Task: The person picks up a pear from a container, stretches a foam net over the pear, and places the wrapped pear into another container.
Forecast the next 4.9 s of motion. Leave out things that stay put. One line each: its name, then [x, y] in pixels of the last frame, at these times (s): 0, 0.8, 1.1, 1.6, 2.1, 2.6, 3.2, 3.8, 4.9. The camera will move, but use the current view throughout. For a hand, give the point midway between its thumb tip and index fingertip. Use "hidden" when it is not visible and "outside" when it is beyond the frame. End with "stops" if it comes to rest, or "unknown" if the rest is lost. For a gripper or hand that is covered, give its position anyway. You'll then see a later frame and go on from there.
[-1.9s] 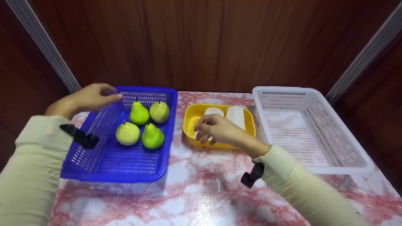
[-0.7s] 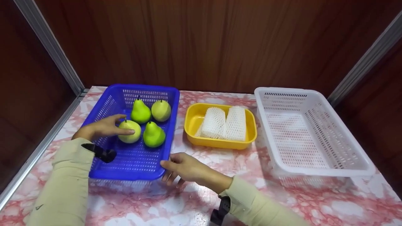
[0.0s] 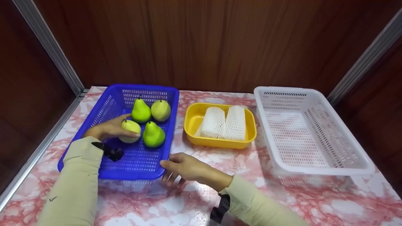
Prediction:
yellow-green pear: [129, 131] [126, 129] [123, 126] [121, 124] [118, 115] [120, 115] [137, 133] [171, 151] [198, 165]
left hand: [140, 122] [136, 124] [134, 122] [130, 117] [127, 108] [126, 106] [147, 126] [178, 142] [200, 158]
right hand: [162, 165] [163, 165] [163, 165] [163, 165] [175, 158] [190, 150] [200, 143] [196, 139] [203, 161]

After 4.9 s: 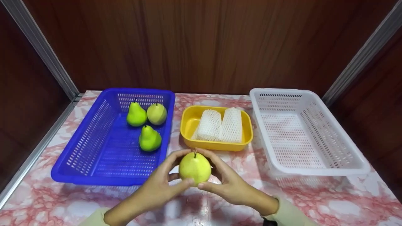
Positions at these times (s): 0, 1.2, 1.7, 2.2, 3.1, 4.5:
yellow-green pear: [195, 169] [217, 189] [220, 188] [220, 184] stops
left hand: [196, 162] [219, 185] [221, 185] [223, 179] [223, 178] [225, 176]
right hand: [200, 165] [221, 185] [222, 186] [224, 181] [231, 169] [246, 143]

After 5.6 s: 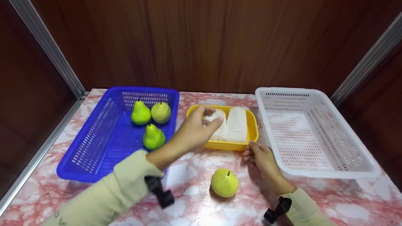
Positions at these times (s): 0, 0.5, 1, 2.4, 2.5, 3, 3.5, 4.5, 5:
white foam net sleeve: [217, 125] [217, 125] [215, 124] [207, 108] [206, 108] [206, 107] [210, 108] [229, 129] [228, 140]
left hand: [222, 114] [214, 100] [215, 118] [206, 108] [206, 107] [206, 106] [208, 106] [236, 138] [229, 145]
right hand: [251, 142] [251, 142] [251, 143] [251, 143] [251, 143] [250, 148] [242, 153] [240, 143] [239, 143]

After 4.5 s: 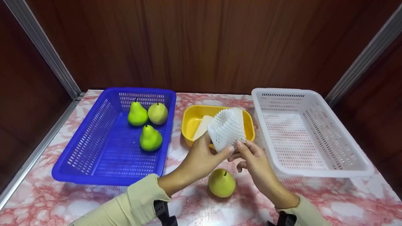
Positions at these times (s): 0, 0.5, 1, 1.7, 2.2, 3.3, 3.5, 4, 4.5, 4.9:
white foam net sleeve: [226, 129] [225, 141] [237, 153] [233, 151] [225, 154] [224, 170] stops
left hand: [232, 138] [226, 145] [228, 147] [219, 145] [214, 152] [215, 168] [216, 170] [222, 175] stops

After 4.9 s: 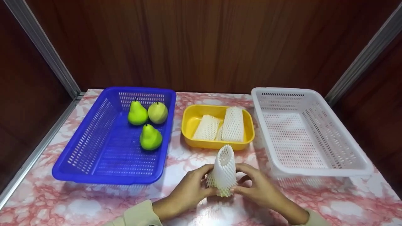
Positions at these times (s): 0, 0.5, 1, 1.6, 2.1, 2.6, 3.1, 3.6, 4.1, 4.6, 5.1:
white foam net sleeve: [223, 171] [221, 174] [221, 174] [222, 175] stops

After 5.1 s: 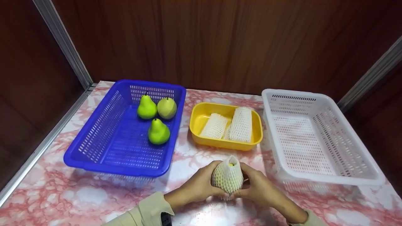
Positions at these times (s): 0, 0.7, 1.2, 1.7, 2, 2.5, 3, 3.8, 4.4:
yellow-green pear: [227, 176] [227, 162] [227, 159] [225, 153] [226, 151] [227, 149] stops
white foam net sleeve: [228, 176] [227, 162] [227, 160] [225, 155] [226, 153] [227, 151] stops
left hand: [231, 177] [229, 158] [227, 154] [225, 149] [225, 147] [225, 146] [222, 143] [219, 142] [221, 145]
right hand: [233, 178] [234, 162] [236, 160] [235, 154] [236, 149] [237, 148] [242, 146] [246, 146] [242, 146]

